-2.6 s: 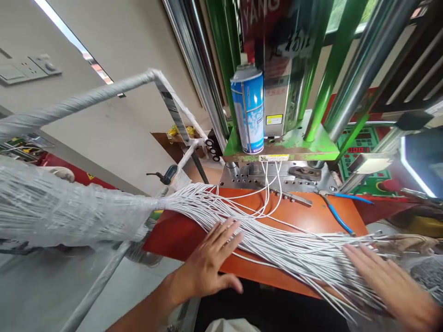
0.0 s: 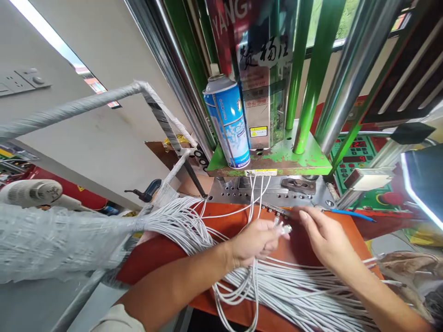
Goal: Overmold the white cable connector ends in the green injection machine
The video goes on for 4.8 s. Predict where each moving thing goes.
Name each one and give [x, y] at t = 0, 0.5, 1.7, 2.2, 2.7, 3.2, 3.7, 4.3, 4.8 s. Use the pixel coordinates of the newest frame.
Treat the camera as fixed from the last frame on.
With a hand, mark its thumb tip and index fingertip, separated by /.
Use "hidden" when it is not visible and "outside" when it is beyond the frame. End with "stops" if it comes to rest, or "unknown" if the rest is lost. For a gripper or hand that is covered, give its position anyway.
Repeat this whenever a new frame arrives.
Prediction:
metal connector jig bar: [285, 213] [277, 221] [280, 222] [278, 223] [278, 224] [279, 223] [279, 219] [281, 222] [282, 224]
bunch of four white cables: [271, 235] [263, 234] [263, 234] [264, 235] [261, 236] [263, 239] [266, 235] [265, 238] [262, 238]
left hand: [290, 234]/[288, 243] [280, 227]/[271, 239] [269, 221]/[267, 235] [271, 223]/[271, 232] [268, 220]/[266, 230] [271, 221]/[264, 233] [262, 214]/[259, 225] [270, 222]/[264, 233] [271, 223]/[263, 232]
right hand: [293, 222]/[285, 217] [285, 233]/[286, 231] [286, 232]/[284, 227] [286, 234]/[284, 229] [287, 238]/[283, 234] [289, 235]/[286, 230] [292, 229]/[289, 226] [288, 232]/[284, 229] [290, 232]/[285, 233]

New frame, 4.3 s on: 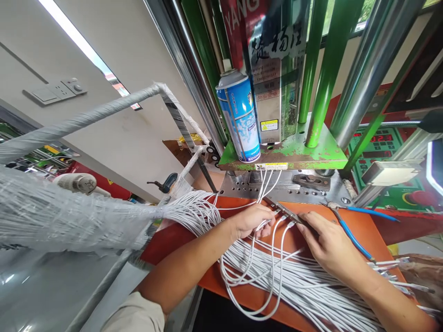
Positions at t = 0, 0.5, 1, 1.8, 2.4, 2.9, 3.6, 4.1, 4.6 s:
metal connector jig bar: [291, 215] [292, 217] [289, 212] [284, 218] [279, 223] stops
bunch of four white cables: [267, 184] [267, 184] [267, 184] [267, 184] [266, 176] [270, 171] [276, 243] [283, 264] hidden
bunch of four white cables: [274, 231] [272, 230] [275, 229] [268, 233] [277, 246] stops
left hand: [279, 215]/[274, 226] [281, 215]/[273, 225] [278, 218]/[272, 224] [269, 208]/[268, 218] [263, 179]/[261, 178] [272, 164]/[277, 170] [281, 250]/[290, 273] [259, 271]/[256, 277] [259, 232]/[256, 237]

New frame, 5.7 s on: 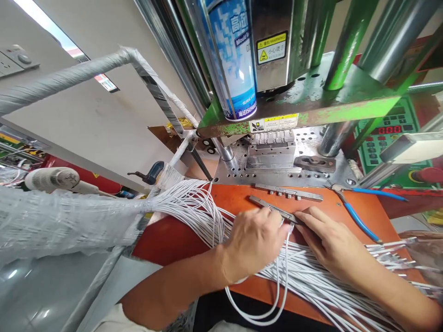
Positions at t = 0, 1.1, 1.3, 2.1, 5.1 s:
metal connector jig bar: [280, 212] [296, 155] hidden hidden hidden
bunch of four white cables: [277, 235] [291, 182] [282, 157] [280, 160] hidden
left hand: [287, 225]/[275, 224] [303, 239]/[288, 228] [292, 177]/[283, 184] [274, 156]/[276, 143] unknown
right hand: [301, 227]/[293, 220] [317, 162]/[314, 169] unknown

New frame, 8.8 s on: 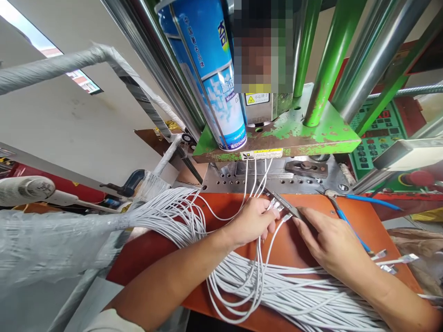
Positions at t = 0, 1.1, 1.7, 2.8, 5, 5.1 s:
metal connector jig bar: [288, 207] [287, 212] [283, 206] [284, 212] [278, 218] [278, 218]
bunch of four white cables: [257, 174] [257, 174] [257, 174] [257, 174] [260, 164] [261, 161]
bunch of four white cables: [271, 223] [266, 225] [267, 222] [269, 229] [266, 235] [266, 235]
left hand: [278, 212]/[279, 219] [272, 207]/[270, 216] [262, 197]/[262, 210] [267, 216]/[263, 223] [264, 153]/[270, 166] [263, 148]/[268, 162]
right hand: [296, 222]/[296, 222] [296, 229]/[292, 225] [299, 228]/[296, 223] [297, 228]/[292, 222] [270, 134]/[274, 131] unknown

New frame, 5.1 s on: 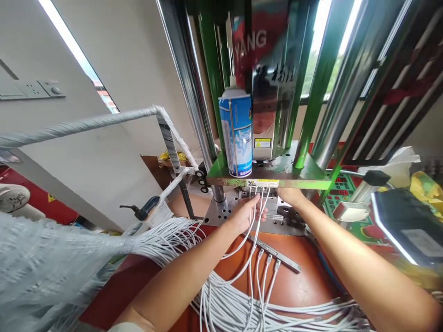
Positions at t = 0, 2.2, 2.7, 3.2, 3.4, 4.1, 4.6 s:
metal connector jig bar: [273, 252] [273, 252] [273, 252] [271, 254] [269, 246] [266, 193] hidden
bunch of four white cables: [259, 202] [298, 304] [155, 206] hidden hidden hidden hidden
bunch of four white cables: [263, 268] [263, 268] [263, 268] [262, 272] [263, 265] [262, 203] [263, 214]
left hand: [261, 193]/[265, 203] [308, 324]/outside [168, 199]/[187, 204] outside/[278, 305] [284, 319]/[270, 296] [270, 209]/[264, 215] [259, 204]/[263, 197]

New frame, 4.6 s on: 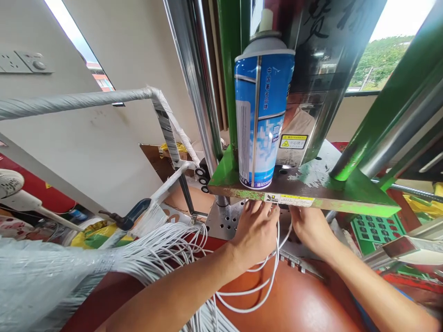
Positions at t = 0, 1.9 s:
left hand: [275, 219]/[280, 210] outside

